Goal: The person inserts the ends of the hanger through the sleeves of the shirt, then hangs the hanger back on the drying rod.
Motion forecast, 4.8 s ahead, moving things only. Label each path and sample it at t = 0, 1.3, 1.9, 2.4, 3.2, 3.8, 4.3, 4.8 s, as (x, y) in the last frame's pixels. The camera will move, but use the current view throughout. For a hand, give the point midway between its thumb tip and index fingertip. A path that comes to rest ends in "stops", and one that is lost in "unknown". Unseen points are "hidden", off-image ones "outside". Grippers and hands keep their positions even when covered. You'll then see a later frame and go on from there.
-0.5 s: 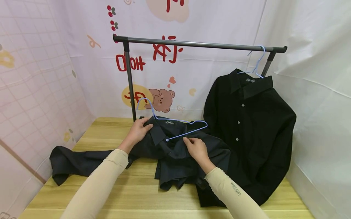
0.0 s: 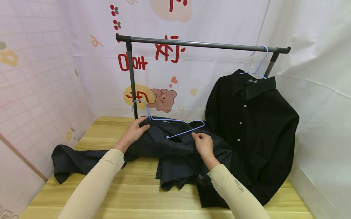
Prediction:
light blue wire hanger: (151, 119) (148, 123) (151, 125) (158, 120) (168, 117) (174, 113) (158, 108) (157, 106)
left hand: (150, 123) (147, 128) (151, 131) (158, 122) (159, 124) (145, 118) (146, 115) (145, 113)
right hand: (193, 136) (203, 130) (205, 126) (181, 132) (192, 130) (196, 129) (192, 125) (192, 127)

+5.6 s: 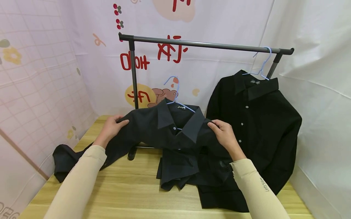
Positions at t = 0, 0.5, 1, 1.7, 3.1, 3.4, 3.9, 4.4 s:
dark gray button-up shirt: (174, 144) (177, 143) (176, 143) (175, 148) stops
light blue wire hanger: (175, 102) (192, 97) (189, 99) (177, 104) (178, 109) (170, 108) (168, 107) (174, 103)
left hand: (127, 120) (110, 134) (107, 131) (161, 105) (175, 115) (168, 112) (166, 108) (173, 134)
right hand: (209, 124) (219, 124) (215, 126) (211, 128) (196, 121) (196, 122) (201, 130) (204, 128)

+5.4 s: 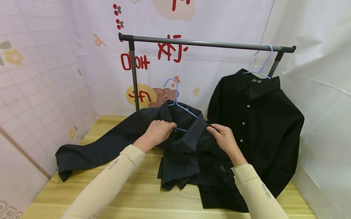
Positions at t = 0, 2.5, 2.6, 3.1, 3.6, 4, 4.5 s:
dark gray button-up shirt: (175, 149) (172, 141) stops
light blue wire hanger: (176, 104) (213, 94) (213, 94) (214, 95) (216, 97) stops
left hand: (174, 128) (106, 146) (110, 144) (117, 144) (95, 133) (146, 155) (142, 164)
right hand: (209, 129) (227, 124) (227, 124) (228, 125) stops

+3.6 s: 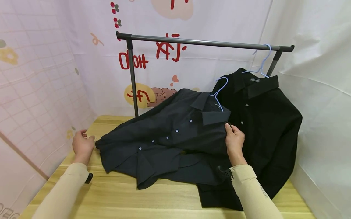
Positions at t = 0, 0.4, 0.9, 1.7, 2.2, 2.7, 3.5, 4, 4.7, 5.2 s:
light blue wire hanger: (214, 96) (215, 97) (215, 97) (215, 97) (213, 97) (213, 98) (214, 99) (214, 99) (216, 95) (224, 89)
left hand: (93, 133) (145, 155) (141, 164) (100, 130) (160, 173) (162, 177) (111, 138) unknown
right hand: (227, 125) (226, 125) (226, 127) (226, 126) (224, 126) (224, 127) (225, 128) (226, 129) (229, 125) (234, 123)

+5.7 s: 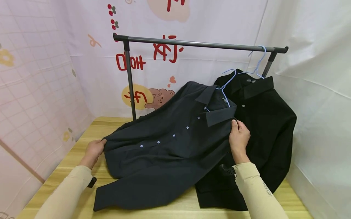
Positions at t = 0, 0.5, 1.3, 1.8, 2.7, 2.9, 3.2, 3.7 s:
dark gray button-up shirt: (173, 145) (172, 146) (174, 144) (175, 141) (186, 127) (183, 127) (177, 129) (170, 131)
light blue wire hanger: (222, 89) (220, 90) (216, 87) (209, 82) (211, 46) (197, 48) (182, 51) (158, 55)
left hand: (106, 145) (106, 136) (133, 92) stops
right hand: (234, 122) (233, 121) (232, 118) (231, 116) (243, 79) (230, 78) (212, 78) (187, 82)

